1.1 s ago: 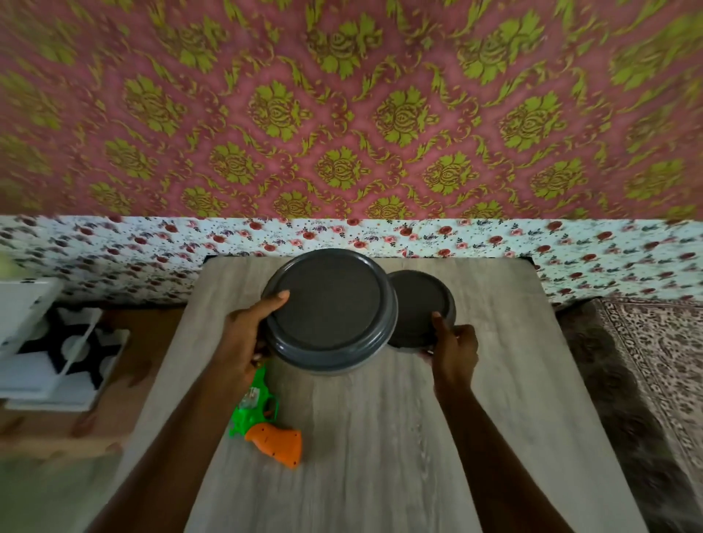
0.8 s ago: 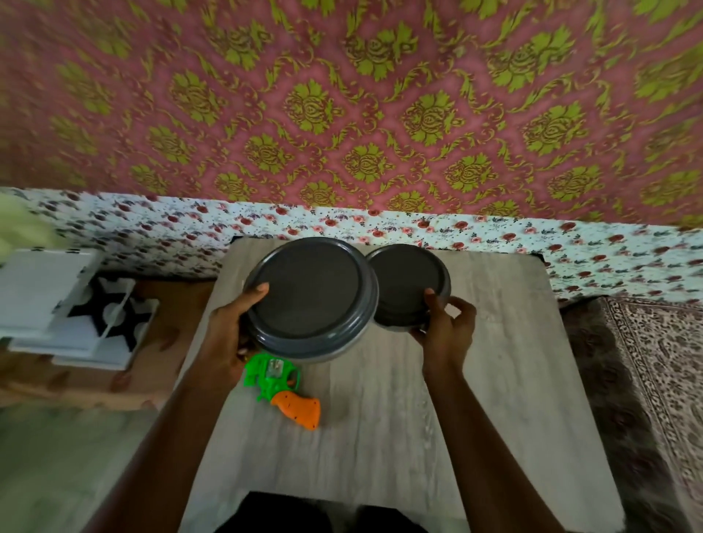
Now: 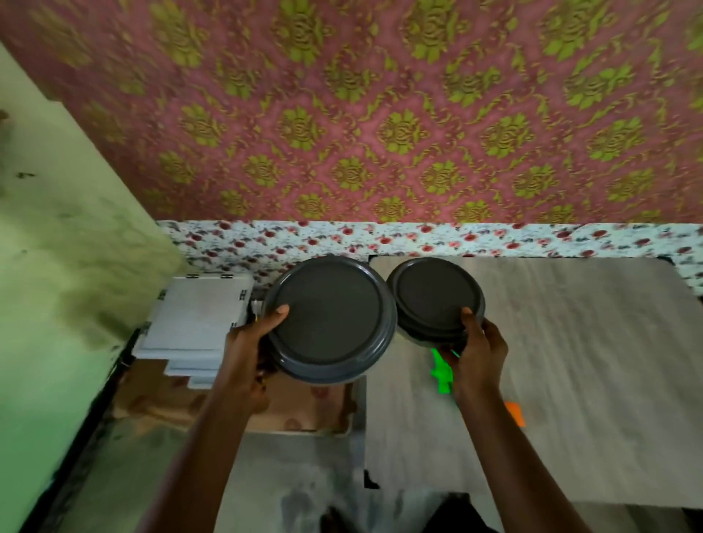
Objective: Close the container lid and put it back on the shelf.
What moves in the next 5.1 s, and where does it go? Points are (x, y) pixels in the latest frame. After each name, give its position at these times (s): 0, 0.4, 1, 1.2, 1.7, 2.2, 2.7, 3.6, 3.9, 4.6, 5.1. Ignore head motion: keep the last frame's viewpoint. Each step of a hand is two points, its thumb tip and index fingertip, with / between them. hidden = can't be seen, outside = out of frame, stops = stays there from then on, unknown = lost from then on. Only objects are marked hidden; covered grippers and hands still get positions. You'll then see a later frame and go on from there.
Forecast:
large grey lidded container: (328, 318) (243, 318) (141, 350) (110, 353) (112, 335) (116, 336) (111, 343) (164, 407) (188, 387) (203, 366) (202, 366)
small grey lidded container: (436, 299) (360, 289) (256, 303) (228, 311) (213, 304) (206, 297) (192, 298) (190, 303) stops
small yellow screwdriver: hidden hidden (59, 364) (28, 355) (46, 333) (55, 335) (45, 348) (101, 386) (127, 369) (141, 353) (142, 328)
left hand: (286, 307)/(293, 324) (195, 314)/(199, 332) (87, 351)/(101, 367) (50, 348)/(73, 362) (61, 322)/(85, 348) (82, 332)/(85, 344) (70, 338)/(83, 348) (109, 389)/(106, 391) (131, 371)/(133, 370) (144, 355)/(145, 353) (141, 334)/(146, 333)
right hand: (463, 310)/(463, 314) (384, 299)/(387, 299) (267, 304)/(288, 300) (245, 308)/(264, 311) (213, 306)/(230, 312) (213, 302)/(221, 307) (192, 310)/(203, 317) (178, 417)/(183, 419) (197, 396)/(203, 398) (210, 359)/(216, 365) (215, 378)/(212, 376)

